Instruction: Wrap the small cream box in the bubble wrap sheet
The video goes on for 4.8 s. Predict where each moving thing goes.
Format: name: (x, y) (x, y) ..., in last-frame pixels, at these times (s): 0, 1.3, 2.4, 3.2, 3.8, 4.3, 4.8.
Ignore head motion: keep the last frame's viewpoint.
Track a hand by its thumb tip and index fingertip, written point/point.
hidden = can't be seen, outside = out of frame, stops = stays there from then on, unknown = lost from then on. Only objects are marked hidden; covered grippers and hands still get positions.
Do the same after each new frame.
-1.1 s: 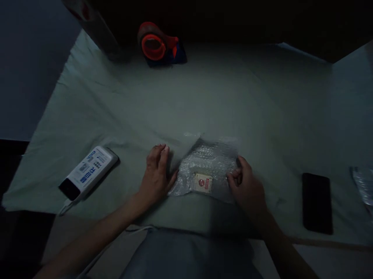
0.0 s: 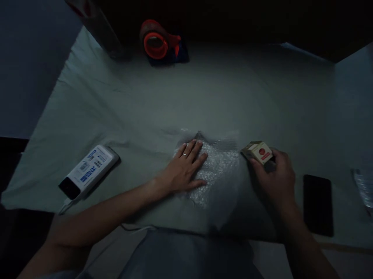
small cream box: (259, 153) (259, 152) (242, 150) (208, 160) (205, 160) stops
bubble wrap sheet: (210, 169) (207, 168) (204, 151) (203, 150) (203, 150) (205, 150) (205, 144)
left hand: (206, 181)/(207, 154) (201, 180)/(205, 159) (205, 183)/(211, 156) (200, 186)/(198, 148) (194, 189)/(192, 183) (190, 189)/(201, 181) (191, 169)/(193, 167)
right hand: (250, 160)/(261, 149) (214, 174)/(213, 155) (235, 162)/(252, 130) (208, 167)/(204, 151) (208, 168)/(205, 154) (212, 190)/(214, 176) (220, 183)/(219, 175)

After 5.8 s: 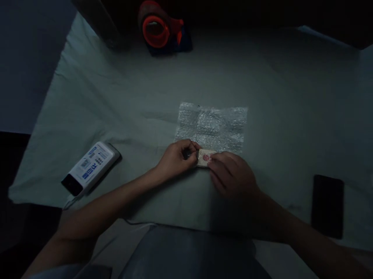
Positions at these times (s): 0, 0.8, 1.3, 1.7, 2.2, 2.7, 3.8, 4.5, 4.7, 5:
small cream box: (206, 157) (206, 154) (206, 143) (209, 143) (208, 148) (210, 148) (209, 138) stops
bubble wrap sheet: (211, 135) (210, 134) (210, 128) (210, 128) (210, 132) (210, 134) (209, 128) stops
left hand: (196, 154)/(195, 156) (199, 171)/(208, 165) (203, 139)/(206, 135) (201, 135)/(205, 135) (192, 147)/(192, 145) (191, 149)/(177, 151) (207, 137)/(208, 129) (188, 120)/(184, 110) (190, 117)/(187, 104) (194, 119)/(196, 114)
right hand: (215, 169)/(207, 166) (211, 166)/(206, 158) (212, 140)/(207, 135) (209, 153)/(205, 138) (209, 156)/(206, 141) (209, 157)/(205, 142) (212, 142)/(209, 128) (215, 142)/(210, 131) (215, 139)/(213, 126) (219, 119)/(220, 111)

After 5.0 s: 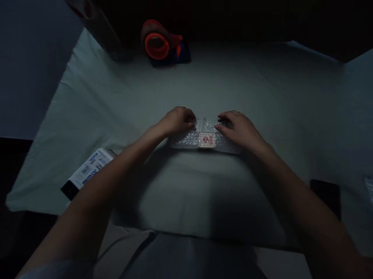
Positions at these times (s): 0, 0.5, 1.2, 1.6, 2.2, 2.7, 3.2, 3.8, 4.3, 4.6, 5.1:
bubble wrap sheet: (206, 135) (206, 138) (205, 136) (204, 135) (208, 135) (216, 134) (219, 133) (220, 135) (211, 131) (210, 131) (210, 135)
left hand: (193, 125)/(194, 121) (193, 124)/(194, 126) (197, 129)/(195, 130) (193, 135)/(191, 130) (192, 135)/(191, 135) (199, 138)/(201, 132) (204, 142)/(209, 138) (206, 144)/(208, 143) (207, 145)/(212, 142) (205, 146)/(213, 139) (204, 148)/(210, 144)
right hand: (216, 126)/(217, 118) (220, 125)/(217, 127) (205, 146)/(199, 140) (201, 145)/(197, 141) (205, 146)/(197, 140) (209, 149)/(201, 145) (210, 154)/(200, 149) (230, 141)/(229, 143) (214, 137)/(214, 137) (216, 152)/(206, 134) (225, 123)/(221, 127)

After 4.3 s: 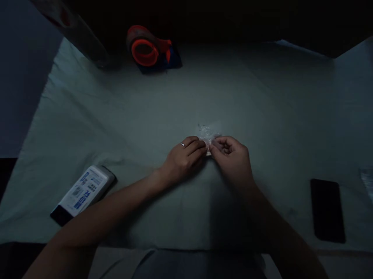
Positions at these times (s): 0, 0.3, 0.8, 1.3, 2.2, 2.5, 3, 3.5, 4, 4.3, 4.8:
small cream box: (207, 148) (208, 150) (209, 151) (209, 153) (210, 155) (210, 154) (209, 155) (206, 152) stops
bubble wrap sheet: (209, 139) (207, 139) (208, 144) (207, 146) (210, 148) (209, 150) stops
left hand: (205, 154)/(210, 151) (203, 155)/(211, 148) (202, 158)/(209, 153) (207, 154)/(208, 145) (206, 161)/(210, 156) (206, 160)/(211, 155) (206, 157)/(211, 152) (200, 156)/(203, 151) (203, 161)/(209, 150) (203, 161)/(207, 145) (203, 160)/(207, 139)
right hand: (212, 146)/(212, 145) (215, 161)/(203, 142) (222, 130)/(219, 134) (213, 145)/(207, 148) (211, 136)/(205, 132) (209, 137)/(207, 137) (213, 151)/(204, 145) (208, 162)/(204, 149) (211, 162)/(205, 150) (210, 163)/(207, 150) (211, 163)/(214, 140)

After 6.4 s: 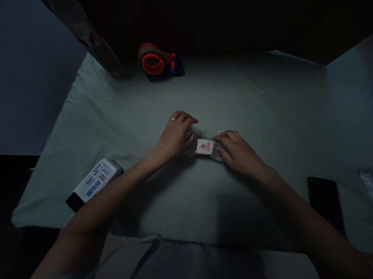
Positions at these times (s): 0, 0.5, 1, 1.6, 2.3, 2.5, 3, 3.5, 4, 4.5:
small cream box: (205, 147) (207, 156) (205, 164) (202, 177) (201, 187) stops
bubble wrap sheet: (209, 146) (206, 147) (206, 150) (207, 155) (206, 167) stops
left hand: (196, 134)/(199, 128) (189, 126)/(190, 128) (188, 130)/(185, 135) (190, 129)/(192, 127) (188, 126)/(189, 129) (187, 126)/(188, 125) (193, 124)/(193, 126) (190, 125)/(191, 121) (191, 126)/(195, 125) (193, 128)/(195, 128)
right hand: (216, 149)/(211, 141) (221, 173)/(216, 171) (205, 172)/(203, 162) (210, 187)/(203, 178) (209, 129)/(209, 133) (207, 127)/(206, 130) (207, 124)/(205, 127) (207, 122)/(204, 124) (206, 122)/(204, 124) (201, 121)/(200, 114)

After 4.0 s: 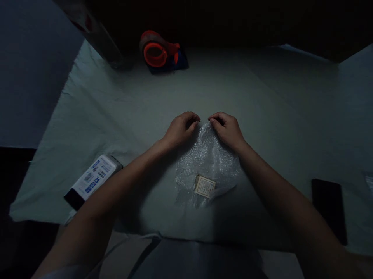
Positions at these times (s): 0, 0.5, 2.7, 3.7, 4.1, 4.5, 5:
bubble wrap sheet: (207, 164) (208, 164) (199, 164) (196, 163) (196, 163) (197, 150) (211, 160)
left hand: (195, 124)/(199, 122) (197, 125)/(199, 125) (217, 166)/(224, 164) (197, 219)/(198, 218) (191, 226)/(179, 232) (200, 175)/(206, 168) (211, 155)/(215, 140)
right hand: (212, 120)/(209, 121) (206, 118)/(206, 111) (261, 259)/(250, 260) (207, 219)/(209, 224) (227, 217)/(231, 225) (210, 194)/(200, 177) (240, 169)/(233, 151)

